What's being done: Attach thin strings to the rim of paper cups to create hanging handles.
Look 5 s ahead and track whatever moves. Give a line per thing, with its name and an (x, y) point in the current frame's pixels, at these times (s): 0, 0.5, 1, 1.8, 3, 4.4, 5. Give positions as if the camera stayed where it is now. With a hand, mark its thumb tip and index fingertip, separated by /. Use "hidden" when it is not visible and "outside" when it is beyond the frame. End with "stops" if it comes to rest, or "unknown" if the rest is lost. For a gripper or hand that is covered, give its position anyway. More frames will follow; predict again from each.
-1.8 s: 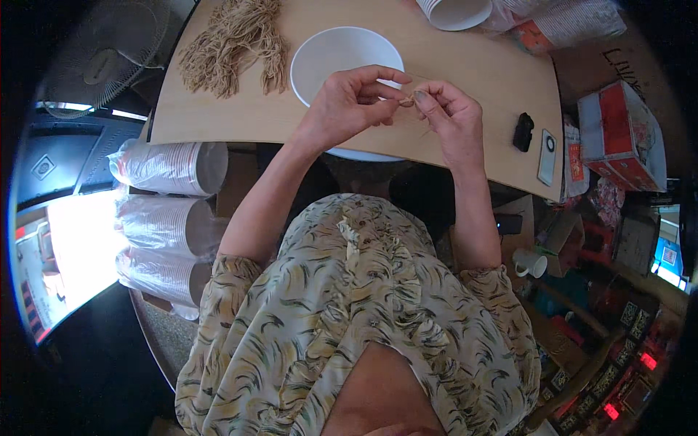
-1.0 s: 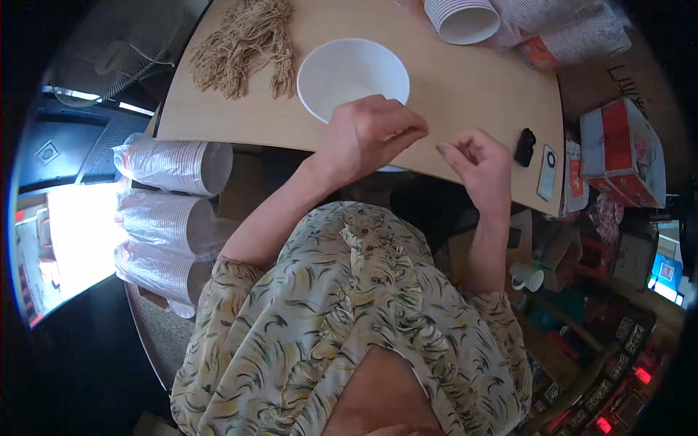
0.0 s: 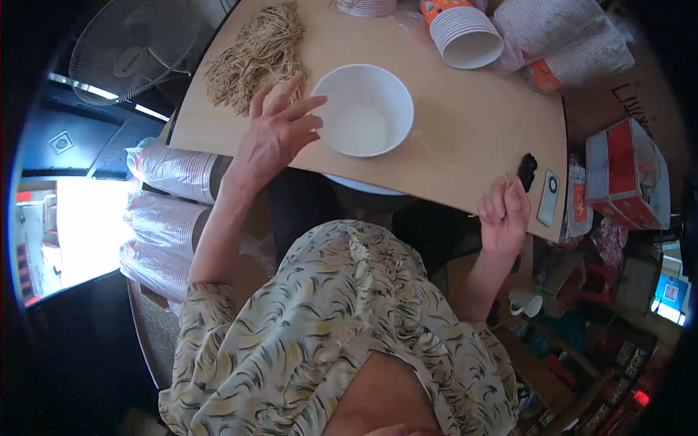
orange printed paper cup with white interior: (363, 110) (363, 110) (363, 110) (363, 110) (339, 124) (342, 117) (362, 135)
thin tan string: (464, 178) (448, 120) (403, 187) (408, 162) (367, 121) (404, 116) (389, 136)
left hand: (316, 139)/(321, 121) (425, 180)/(427, 169) (373, 204)/(370, 201) (368, 201)/(370, 195) (335, 119)/(332, 111) (372, 160)/(379, 149) (371, 172)/(370, 169)
right hand: (517, 186)/(499, 176) (471, 142)/(453, 137) (438, 165)/(436, 147) (391, 202)/(394, 202) (371, 127)/(375, 127) (390, 155)/(391, 149) (400, 142)/(399, 134)

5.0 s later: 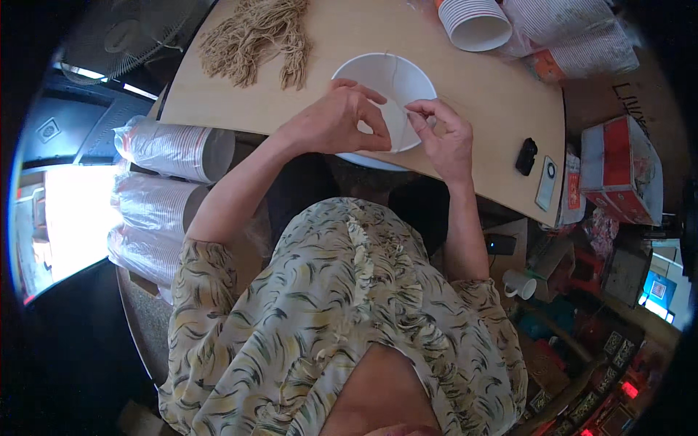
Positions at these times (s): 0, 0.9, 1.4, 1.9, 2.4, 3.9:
thin tan string: (400, 109) (392, 107) (400, 117) (397, 111) (393, 112) (389, 90)
left hand: (381, 145)/(379, 142) (390, 105)/(398, 120) (394, 111)/(403, 130) (393, 118)/(402, 132) (384, 124)/(397, 131) (377, 99)/(378, 88)
right hand: (411, 116)/(411, 107) (408, 81)/(405, 70) (408, 129)/(406, 115) (417, 126)/(418, 119) (417, 123)/(418, 115) (398, 81)/(391, 81)

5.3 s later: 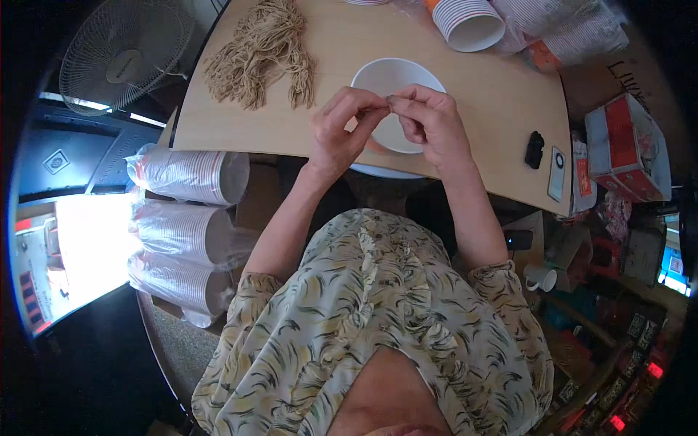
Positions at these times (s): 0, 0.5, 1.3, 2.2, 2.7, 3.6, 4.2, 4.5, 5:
thin tan string: (388, 104) (390, 107) (389, 113) (393, 115) (388, 114) (390, 115) (400, 118) (397, 119) (431, 108)
left hand: (383, 113)/(382, 103) (376, 109)/(371, 102) (378, 110)/(381, 106) (384, 118)/(386, 112) (385, 119)/(385, 114) (384, 121)/(383, 115) (377, 125)/(386, 101) (389, 126)/(390, 115) (358, 128)/(354, 123)
right hand: (393, 98)/(390, 102) (408, 88)/(397, 84) (391, 119)/(396, 114) (402, 114)/(393, 117) (395, 116)/(389, 112) (397, 111)/(391, 112) (407, 105)/(401, 112) (409, 111)/(404, 117) (462, 107)/(457, 106)

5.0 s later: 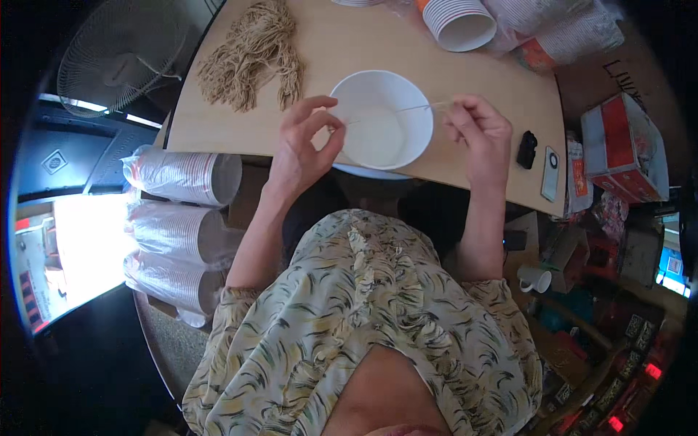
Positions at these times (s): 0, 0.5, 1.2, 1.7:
orange printed paper cup with white interior: (381, 120) (370, 140) (361, 135) outside
thin tan string: (414, 108) (344, 150) (346, 172) hidden
left hand: (342, 129)/(338, 124) (337, 108)/(338, 91) (304, 107)/(313, 92) (323, 127)/(321, 117)
right hand: (446, 107)/(442, 105) (384, 166)/(385, 152) (441, 114)/(411, 102) outside

